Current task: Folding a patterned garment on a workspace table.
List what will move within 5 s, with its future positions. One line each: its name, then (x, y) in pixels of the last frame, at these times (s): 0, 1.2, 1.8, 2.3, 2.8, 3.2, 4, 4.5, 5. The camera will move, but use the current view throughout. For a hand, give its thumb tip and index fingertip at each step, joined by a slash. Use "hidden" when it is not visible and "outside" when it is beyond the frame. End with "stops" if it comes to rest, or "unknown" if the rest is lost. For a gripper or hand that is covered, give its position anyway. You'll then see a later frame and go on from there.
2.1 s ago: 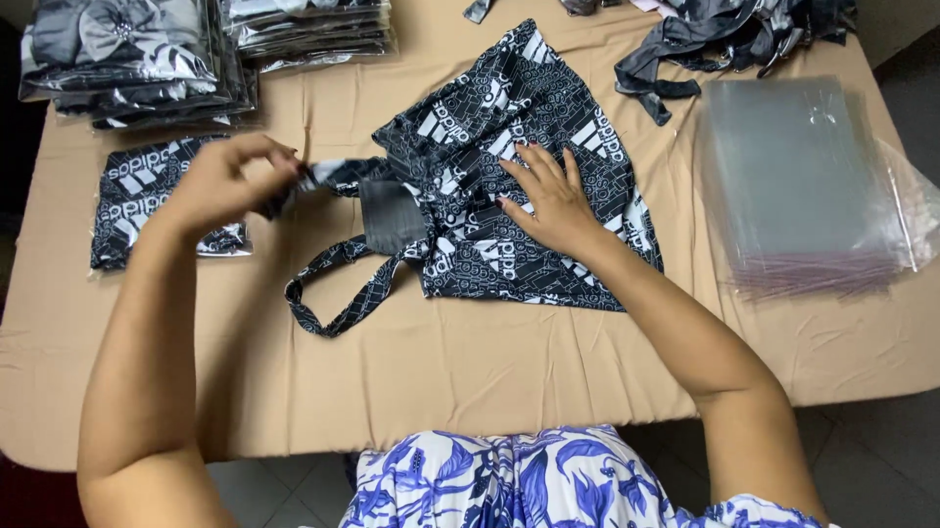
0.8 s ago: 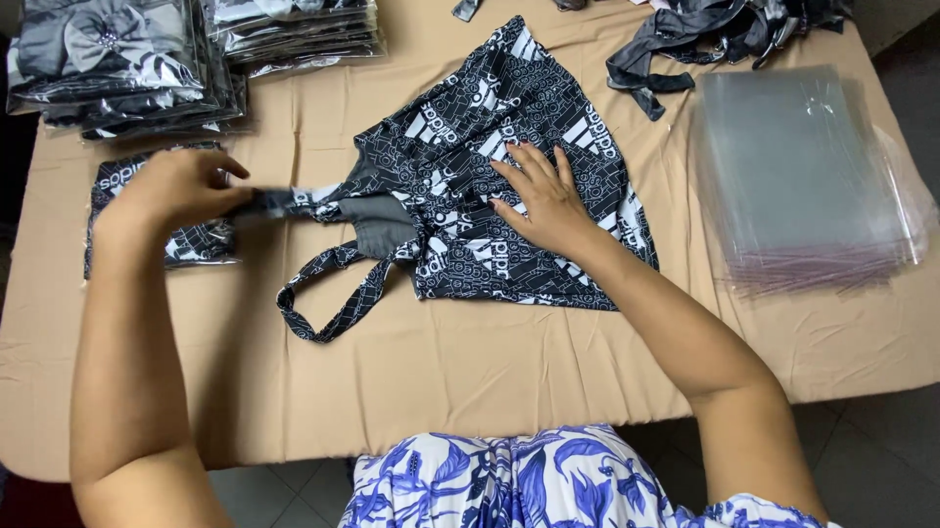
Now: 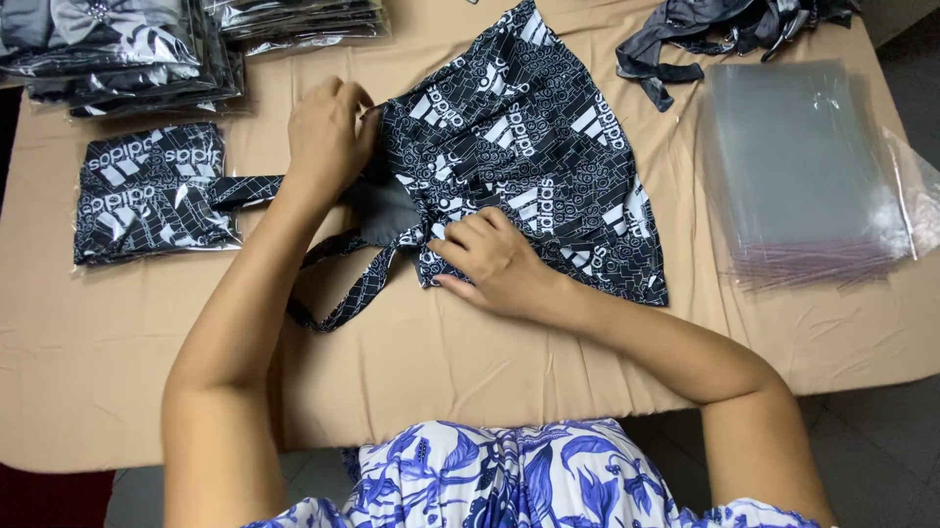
left hand: (377, 116)/(365, 109) (291, 317)/(294, 315) (251, 272)/(254, 282) (229, 274)/(258, 251) (211, 273)/(236, 246) (286, 207)/(298, 191) (431, 136)/(436, 117) (454, 161)/(439, 124) (490, 194)/(480, 148)
right hand: (436, 278)/(436, 247) (480, 228)/(480, 194) (479, 229)/(479, 194) (479, 230)/(480, 196) (478, 230)/(478, 195) (477, 218)/(474, 190) (431, 224)/(431, 209) (544, 200)/(569, 156) (546, 195)/(564, 149)

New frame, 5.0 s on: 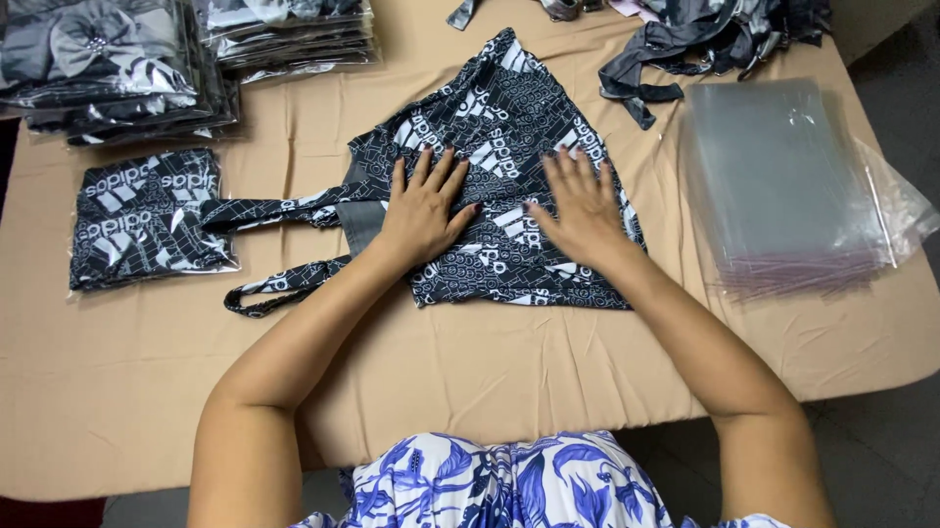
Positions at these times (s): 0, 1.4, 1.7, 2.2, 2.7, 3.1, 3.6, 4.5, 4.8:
left hand: (476, 207)/(466, 163) (218, 161)/(221, 153) (377, 139)/(366, 120) (460, 187)/(477, 151) (403, 228)/(388, 167) (407, 228)/(394, 177) (414, 228)/(407, 183) (271, 304)/(264, 274) (259, 298)/(259, 284)
right hand: (529, 206)/(546, 163) (527, 226)/(520, 205) (528, 224)/(520, 203) (527, 223)/(521, 204) (522, 184)/(525, 154) (503, 141)/(489, 143) (471, 208)/(466, 160) (517, 224)/(513, 192) (520, 226)/(514, 199)

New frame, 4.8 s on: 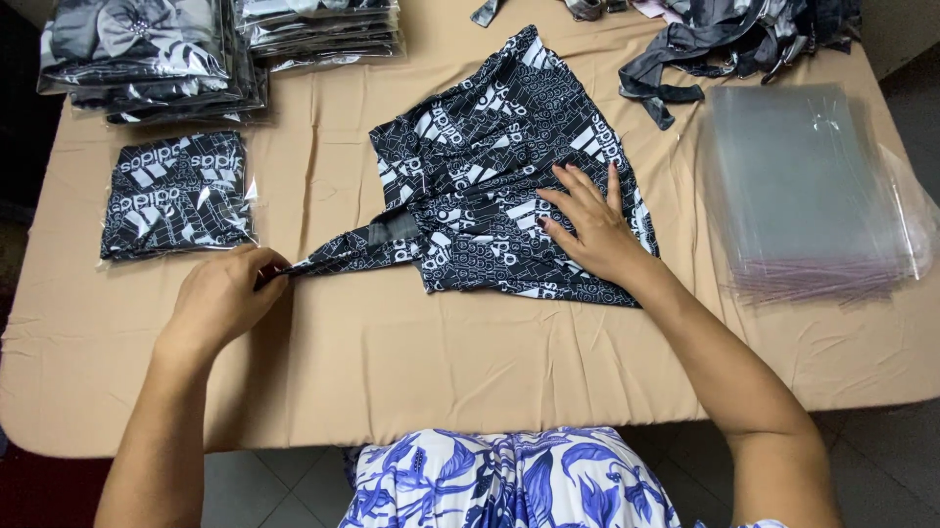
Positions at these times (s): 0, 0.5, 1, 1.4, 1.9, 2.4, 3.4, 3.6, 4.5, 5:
left hand: (281, 281)/(281, 268) (460, 216)/(457, 215) (465, 248)/(452, 183) (457, 265)/(430, 191) (458, 264)/(449, 208) (455, 263)/(450, 209) (463, 294)/(464, 242) (445, 290)/(443, 270) (459, 293)/(447, 264) (440, 276)/(442, 264)
right hand: (543, 222)/(537, 194) (538, 225)/(534, 197) (543, 224)/(534, 186) (573, 189)/(548, 170) (561, 177)/(570, 171) (531, 154)/(541, 136) (504, 222)/(498, 184) (514, 279)/(511, 243) (579, 276)/(571, 264) (682, 275)/(669, 267)

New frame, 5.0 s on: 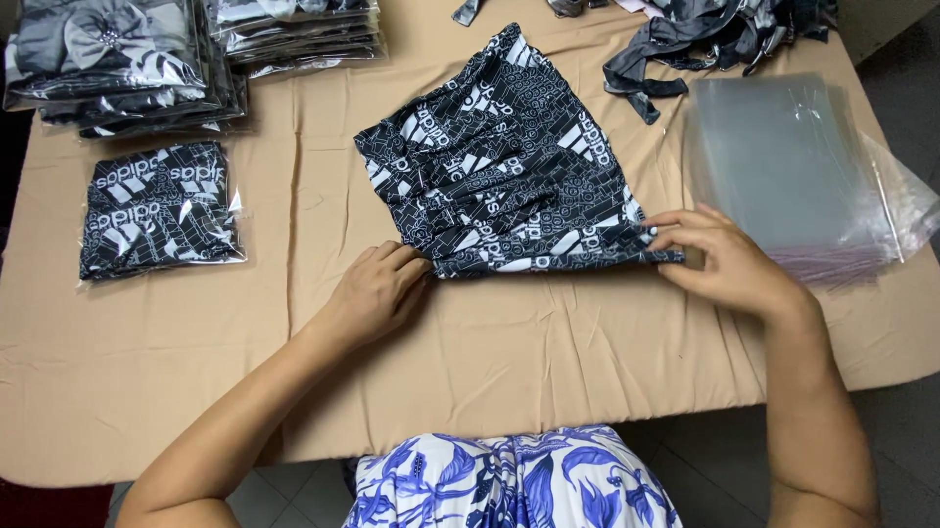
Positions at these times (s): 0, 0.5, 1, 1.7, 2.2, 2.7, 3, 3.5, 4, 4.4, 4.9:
black and white logo-patterned garment: (502, 172) (495, 174) (492, 172) (492, 168) (493, 168) (492, 169) (490, 170) (486, 176) (496, 197) stops
left hand: (426, 279)/(427, 267) (383, 247)/(398, 245) (406, 240)/(425, 216) (472, 255)/(488, 215) (451, 227)/(468, 195) (461, 220)/(457, 176) (455, 212)/(458, 178) (447, 210)/(456, 173) (450, 207)/(439, 213) stops
right hand: (664, 269)/(651, 262) (640, 204)/(627, 190) (588, 188)/(591, 176) (482, 249)/(477, 195) (520, 229)/(521, 184) (517, 220)/(520, 185) (458, 142)/(449, 108) (455, 123)/(450, 117) (472, 202)/(462, 194) stops

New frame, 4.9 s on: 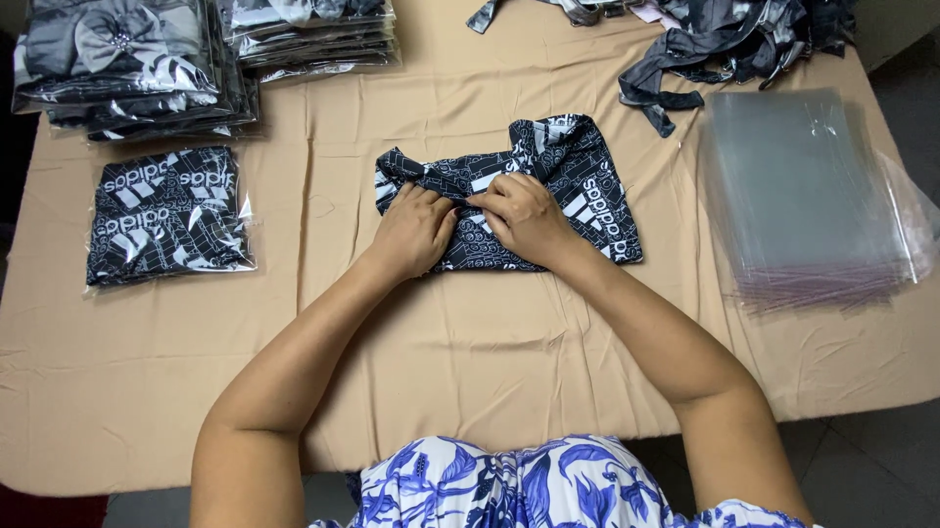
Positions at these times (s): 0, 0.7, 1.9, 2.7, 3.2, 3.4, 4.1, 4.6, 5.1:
left hand: (457, 213)/(448, 219) (453, 201)/(445, 206) (478, 205)/(467, 168) (470, 215)/(459, 175) (472, 214)/(460, 179) stops
right hand: (485, 208)/(475, 206) (485, 209)/(475, 206) (480, 206)/(475, 205) (534, 153)/(516, 90) (620, 185)/(614, 194) (573, 160)/(594, 131) (594, 171)/(603, 146) (512, 183)/(525, 143) (507, 197)/(517, 156)

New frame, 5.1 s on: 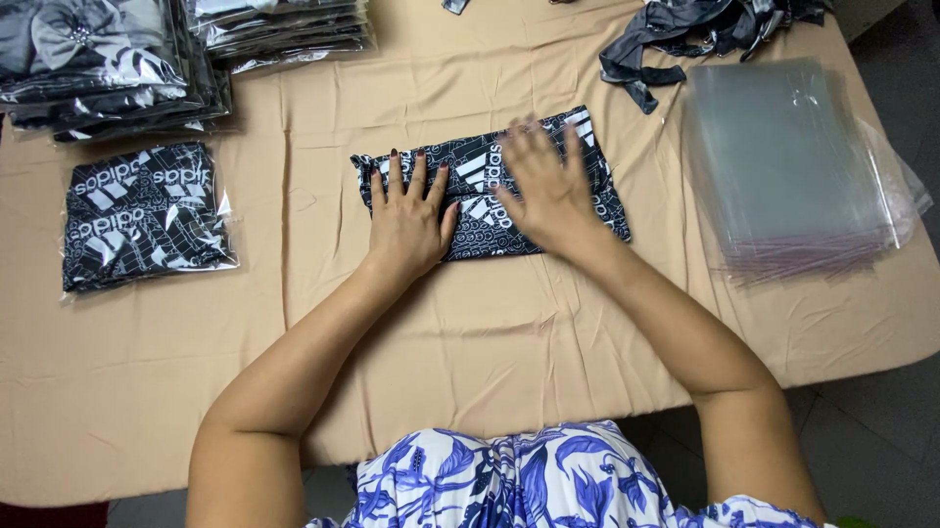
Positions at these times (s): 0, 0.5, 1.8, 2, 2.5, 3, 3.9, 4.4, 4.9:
left hand: (459, 203)/(444, 170) (456, 217)/(450, 185) (346, 178)/(359, 164) (351, 188)/(362, 168) (352, 198)/(362, 182) (383, 212)/(398, 200) (346, 206)/(345, 202) (353, 197)/(346, 200) (351, 174)/(361, 157)
right hand: (491, 183)/(500, 142) (503, 212)/(498, 202) (561, 182)/(553, 178) (564, 185)/(559, 179) (571, 190)/(560, 188) (563, 190)/(557, 185) (568, 186)/(563, 187) (507, 208)/(504, 182) (394, 261)/(390, 250)

